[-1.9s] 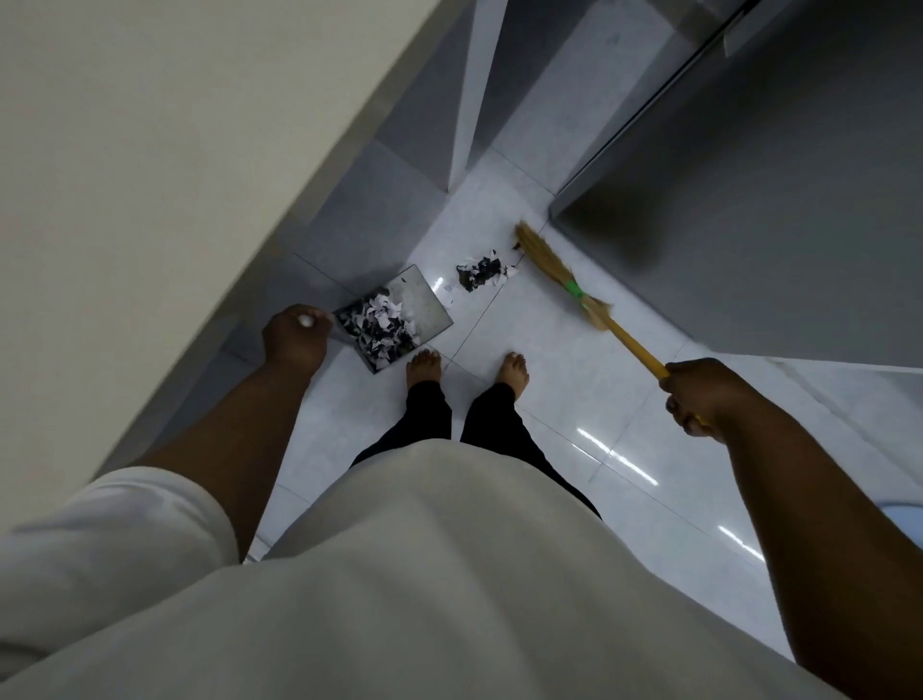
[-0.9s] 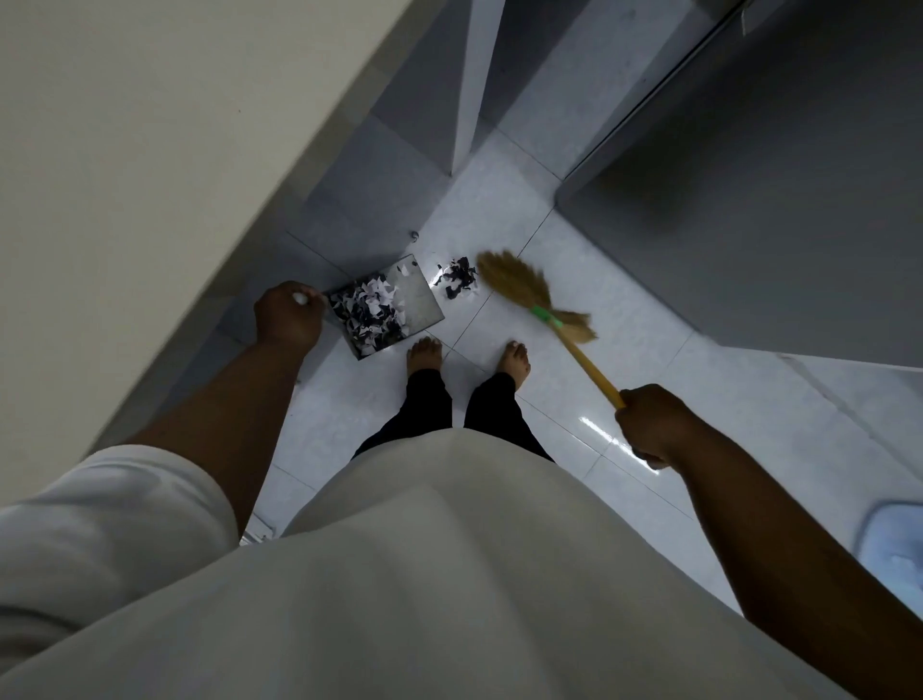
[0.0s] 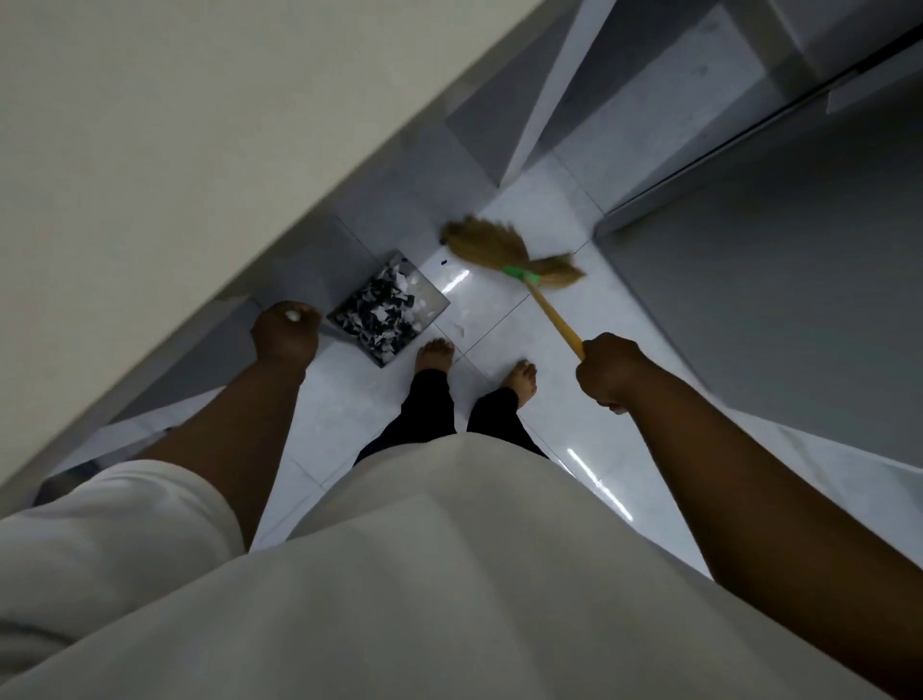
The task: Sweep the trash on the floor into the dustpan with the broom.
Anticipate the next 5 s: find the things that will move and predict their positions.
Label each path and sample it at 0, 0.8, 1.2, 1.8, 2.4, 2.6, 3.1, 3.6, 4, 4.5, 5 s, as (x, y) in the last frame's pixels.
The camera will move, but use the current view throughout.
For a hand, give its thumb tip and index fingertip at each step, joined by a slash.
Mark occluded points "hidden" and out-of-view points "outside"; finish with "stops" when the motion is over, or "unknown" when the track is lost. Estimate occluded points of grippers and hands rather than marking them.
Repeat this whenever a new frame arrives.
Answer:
grass broom with yellow handle: (529, 286) (597, 357) (501, 386) (520, 452) (495, 386) (465, 310) (393, 311) (479, 323) (409, 417) (422, 335) (389, 418)
grey long-handled dustpan: (388, 309) (385, 350) (379, 380) (352, 407) (338, 415) (324, 409) (313, 398) (312, 413) (313, 437) (298, 452) (283, 464)
pile of black and white paper scraps: (381, 312) (376, 352) (373, 380) (345, 409) (330, 419) (314, 415) (307, 404) (307, 417) (306, 442) (292, 459) (278, 469)
left hand: (313, 311)/(306, 317) (290, 361)/(289, 355) (304, 375)/(300, 373) (278, 412)/(282, 405) (260, 431)/(257, 430) (247, 430)/(238, 441) (253, 408)/(257, 414) (239, 444)/(243, 446) (250, 455)/(253, 457) (230, 491)/(230, 497) (217, 508)/(224, 507)
right hand: (595, 372)/(589, 375) (671, 452)/(659, 459) (607, 487)/(601, 458) (580, 546)/(571, 551) (592, 488)/(577, 467) (545, 384)/(538, 392) (477, 342)/(487, 339) (572, 409)/(567, 397) (552, 470)/(534, 450) (506, 392)/(505, 394) (564, 468)/(538, 461)

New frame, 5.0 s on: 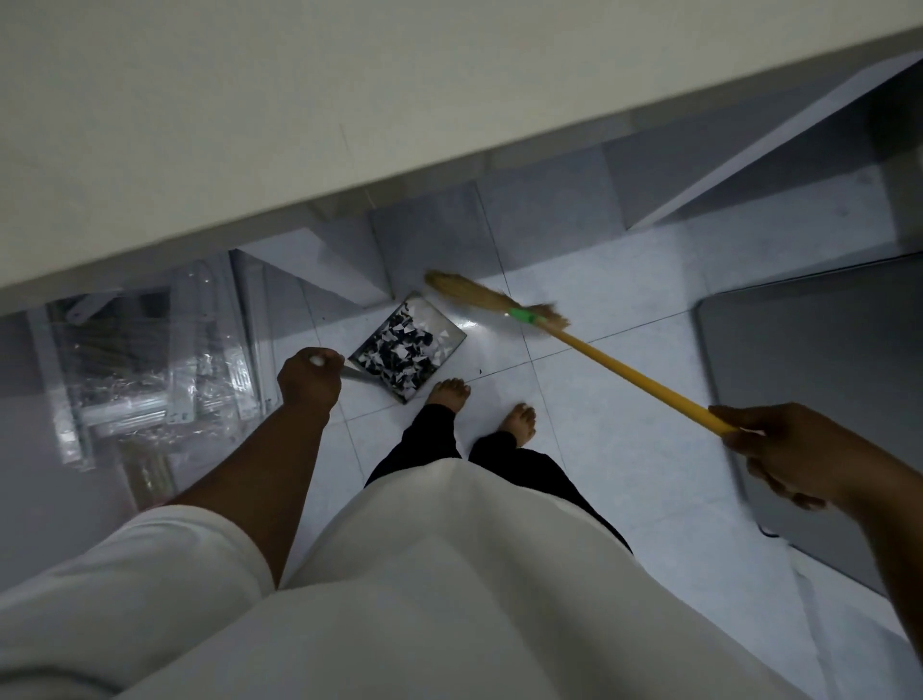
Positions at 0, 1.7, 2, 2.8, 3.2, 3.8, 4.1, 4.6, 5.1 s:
grass broom with yellow handle: (558, 333) (398, 456) (362, 438) (310, 439) (347, 479) (601, 458) (734, 485) (848, 542) (832, 642)
grey long-handled dustpan: (407, 348) (278, 493) (268, 499) (255, 514) (252, 516) (448, 425) (595, 401) (739, 426) (768, 451)
pile of black and white paper scraps: (401, 351) (271, 500) (262, 506) (252, 522) (249, 523) (439, 427) (586, 400) (730, 423) (763, 444)
left hand: (337, 357)/(341, 360) (199, 521)/(204, 519) (200, 521)/(204, 529) (188, 555)/(195, 554) (189, 555)/(193, 555) (365, 414)/(360, 432) (516, 363)/(507, 383) (690, 355)/(675, 368) (783, 360)/(757, 366)
right hand: (732, 432)/(703, 419) (513, 554)/(506, 514) (440, 500)/(444, 491) (381, 483)/(382, 482) (501, 520)/(482, 516) (659, 603)/(660, 566) (750, 632)/(741, 614) (810, 682)/(805, 656) outside

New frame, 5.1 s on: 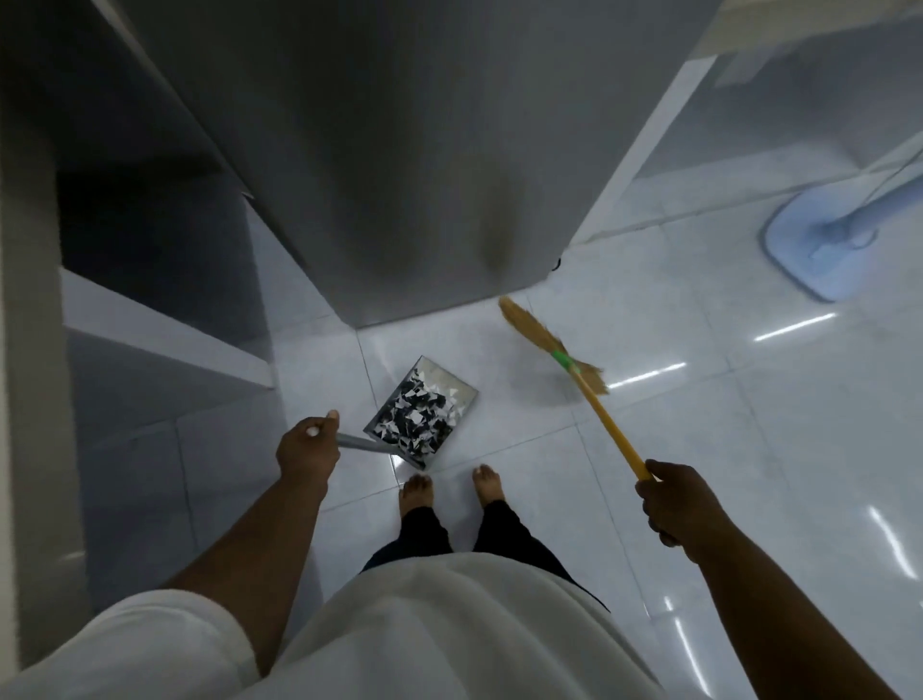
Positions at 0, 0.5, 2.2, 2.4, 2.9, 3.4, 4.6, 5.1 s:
grass broom with yellow handle: (577, 378) (527, 331) (278, 395) (316, 410) (348, 387) (328, 427) (339, 412) (327, 477)
grey long-handled dustpan: (421, 411) (373, 413) (238, 515) (242, 520) (253, 517) (253, 516) (255, 535) (260, 549)
pile of black and white paper scraps: (414, 416) (368, 418) (234, 524) (238, 530) (249, 525) (248, 524) (251, 544) (257, 559)
left hand: (333, 408)/(338, 430) (294, 420)/(294, 437) (189, 567)/(190, 583) (185, 573)/(190, 588) (195, 566)/(188, 587) (190, 551)/(191, 573) (186, 605)/(200, 616) (209, 602)/(221, 612)
right hand: (645, 488)/(637, 464) (545, 372)/(544, 373) (336, 415)/(347, 413) (396, 424)/(403, 421) (430, 414)/(430, 420) (455, 421)/(441, 422) (435, 422)/(438, 425) (432, 456)/(429, 456)

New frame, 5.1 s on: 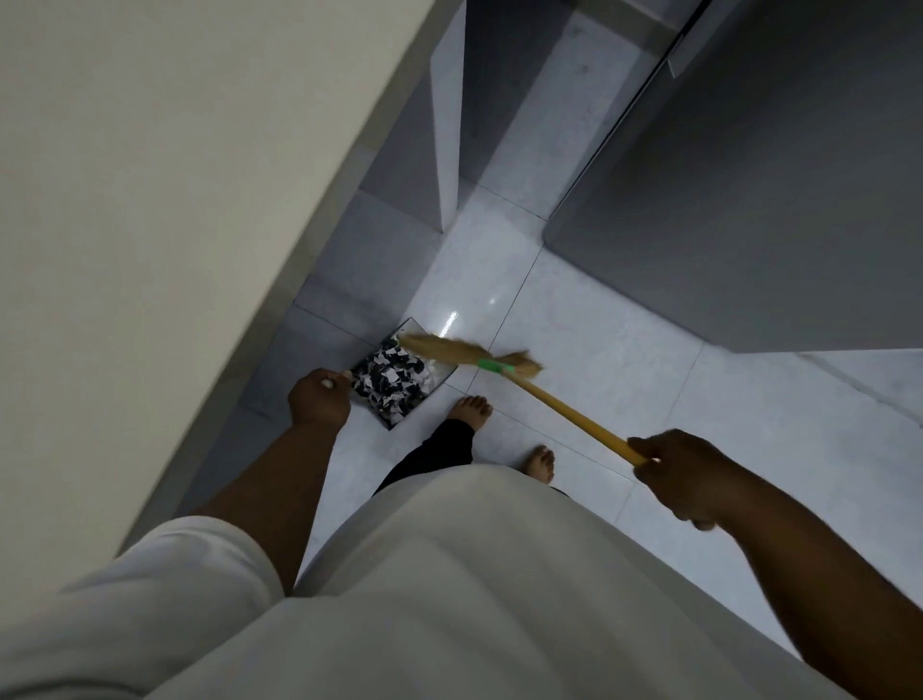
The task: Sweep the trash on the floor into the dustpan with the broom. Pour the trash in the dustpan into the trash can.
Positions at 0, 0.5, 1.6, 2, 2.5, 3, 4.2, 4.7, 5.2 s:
grass broom with yellow handle: (522, 382) (587, 356) outside outside outside outside outside outside outside
grey long-handled dustpan: (401, 374) (439, 359) (744, 576) outside outside outside outside outside outside
pile of black and white paper scraps: (394, 378) (438, 366) outside outside outside outside outside outside outside
left hand: (343, 377)/(344, 392) (368, 359)/(365, 377) (762, 523)/(764, 503) outside outside outside outside outside outside
right hand: (642, 460)/(626, 451) (672, 474)/(663, 450) outside outside outside outside outside outside outside

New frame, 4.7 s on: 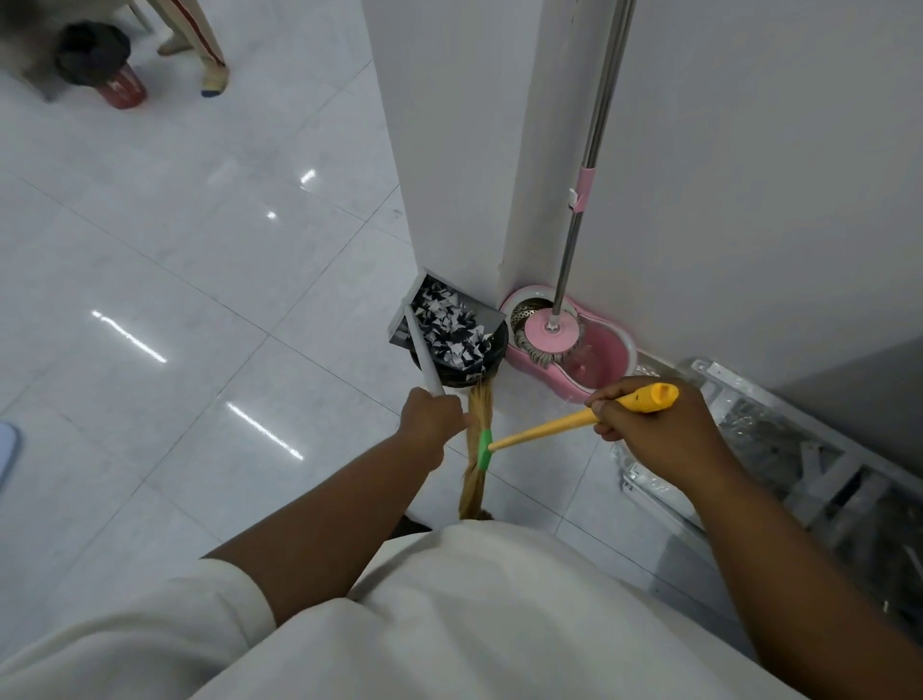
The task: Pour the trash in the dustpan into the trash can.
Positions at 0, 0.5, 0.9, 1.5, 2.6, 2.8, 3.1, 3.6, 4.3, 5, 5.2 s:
grass broom with yellow handle: (534, 433) (540, 444) (522, 422) (526, 437) (519, 440) (517, 443) stops
grey long-handled dustpan: (440, 323) (445, 319) (443, 311) (433, 298) (442, 300) (436, 304) (431, 291) (438, 300) (438, 301) (427, 296) (419, 288)
pile of black and white paper scraps: (451, 328) (456, 325) (455, 324) (453, 319) (459, 346) (460, 349) stops
left hand: (452, 399)/(442, 394) (438, 422)/(437, 433) (419, 429)/(418, 441) (415, 439)/(412, 450) (398, 473)/(393, 483) (393, 484)/(387, 497) (396, 475)/(393, 486) (396, 494)/(392, 506) (406, 480)/(400, 490) (387, 493)/(380, 505) (388, 487)/(385, 496)
right hand: (600, 404)/(589, 398) (598, 415)/(589, 408) (594, 411)/(584, 404) (582, 421)/(572, 413) (578, 417)/(568, 411) (575, 420)/(563, 414) (574, 425)/(564, 417) (575, 424)/(563, 418) (570, 423)/(558, 418) (566, 417)/(552, 411) (566, 417)/(554, 410)

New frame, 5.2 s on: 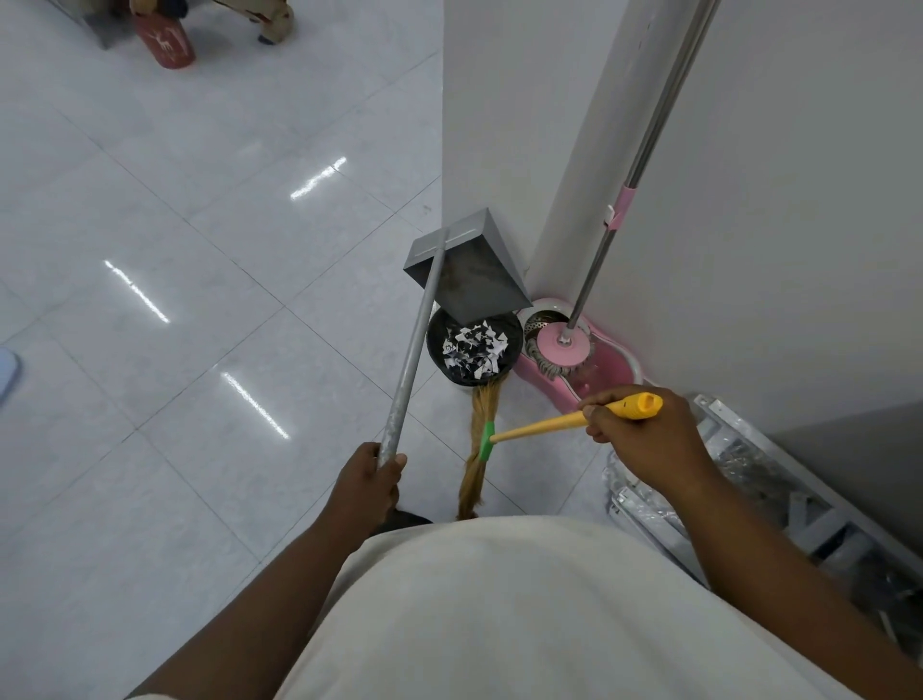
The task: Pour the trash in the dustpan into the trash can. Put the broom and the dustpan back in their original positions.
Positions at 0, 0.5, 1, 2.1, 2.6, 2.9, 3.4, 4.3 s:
grass broom with yellow handle: (534, 429) (523, 435) (432, 429) outside outside outside outside outside
grey long-handled dustpan: (460, 270) (402, 288) (274, 440) outside outside outside outside outside
left hand: (400, 456)/(396, 464) (375, 371)/(375, 357) (219, 327)/(212, 328) outside outside outside outside outside
right hand: (590, 408)/(582, 398) (570, 415)/(562, 413) (469, 400)/(460, 401) outside outside outside outside outside

